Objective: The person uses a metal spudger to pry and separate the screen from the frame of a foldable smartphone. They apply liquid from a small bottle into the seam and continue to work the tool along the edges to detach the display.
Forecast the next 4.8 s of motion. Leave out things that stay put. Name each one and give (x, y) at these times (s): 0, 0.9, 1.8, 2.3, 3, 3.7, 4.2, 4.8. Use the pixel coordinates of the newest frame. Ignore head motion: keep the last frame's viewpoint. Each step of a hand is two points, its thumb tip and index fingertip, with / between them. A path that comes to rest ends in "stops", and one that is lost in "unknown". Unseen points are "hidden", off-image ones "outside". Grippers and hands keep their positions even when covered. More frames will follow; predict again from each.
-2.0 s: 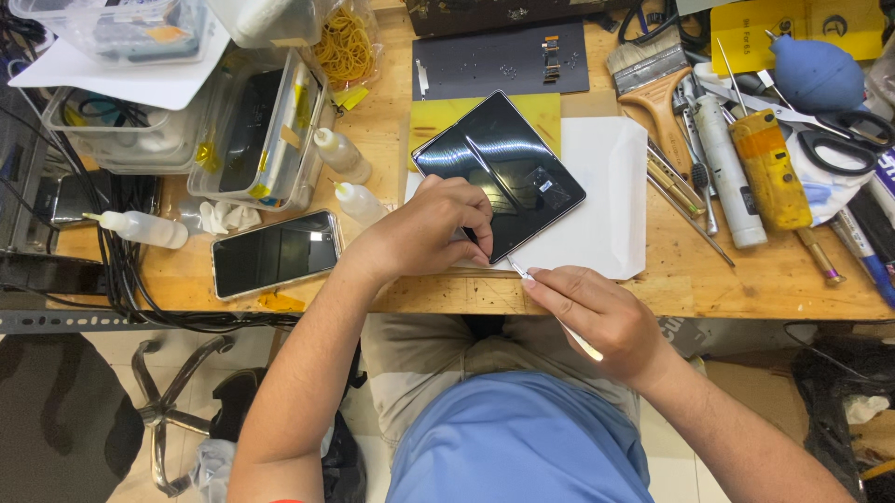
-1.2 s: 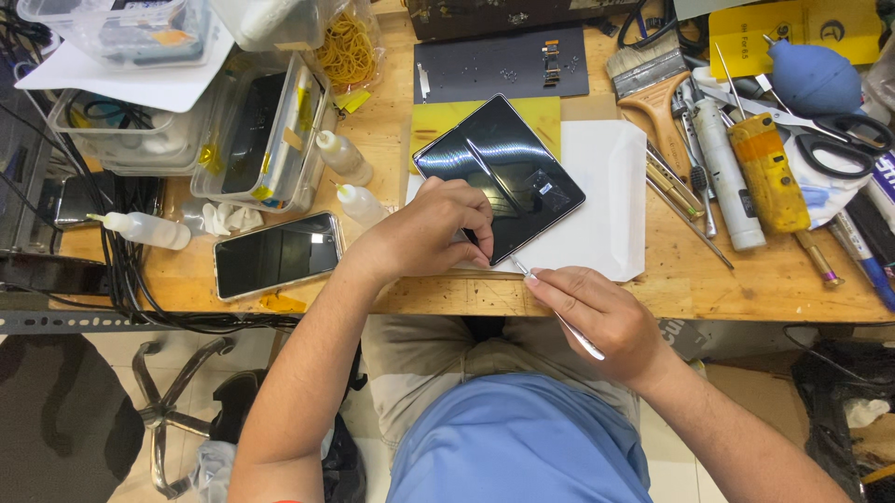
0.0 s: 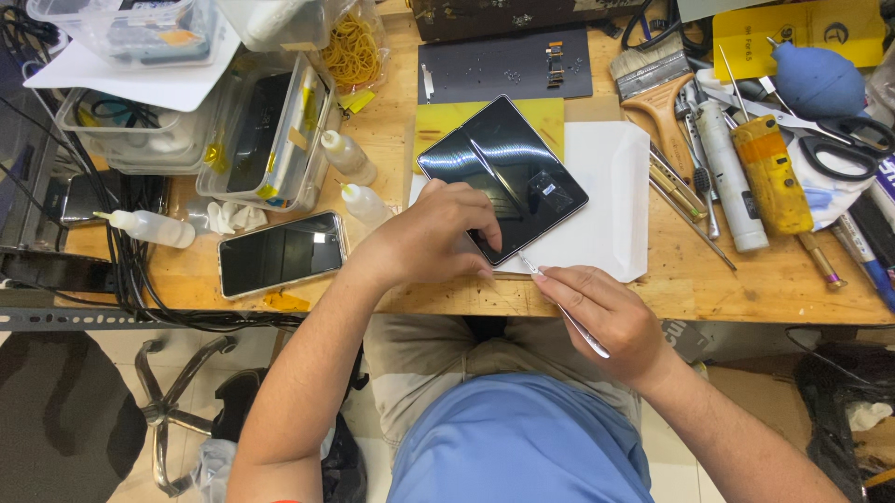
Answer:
flat metal spudger: (564, 305) (565, 306) (648, 260) (659, 241) stops
left hand: (499, 279)/(493, 253) (504, 260)/(495, 262) (475, 216)/(461, 200) (410, 239)/(438, 227) (393, 233)/(442, 220) (384, 231)/(448, 223) (382, 228)/(451, 223) (372, 217)/(455, 220)
right hand: (552, 292)/(533, 281) (552, 293)/(537, 287) (658, 257)/(626, 240) (538, 260)/(548, 228) (463, 213)/(470, 210) (551, 158)/(553, 154) (546, 157)/(549, 155) (463, 179)/(465, 201)

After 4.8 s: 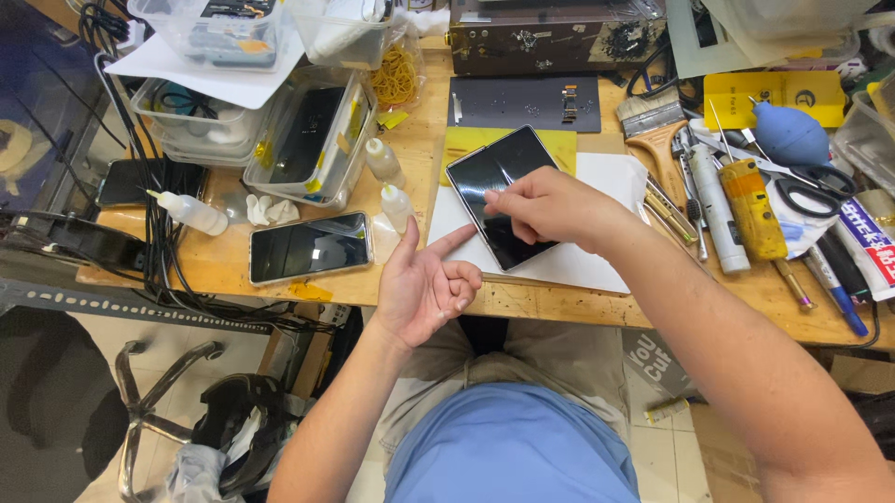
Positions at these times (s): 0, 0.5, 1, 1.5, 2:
left hand: (405, 219)/(476, 230) (404, 215)/(475, 230) (407, 214)/(475, 229) (517, 295)/(494, 257) (544, 250)/(558, 227)
right hand: (493, 190)/(490, 211) (568, 175)/(573, 166) (577, 179)/(578, 176) (563, 186)/(571, 193) (561, 192)/(571, 200)

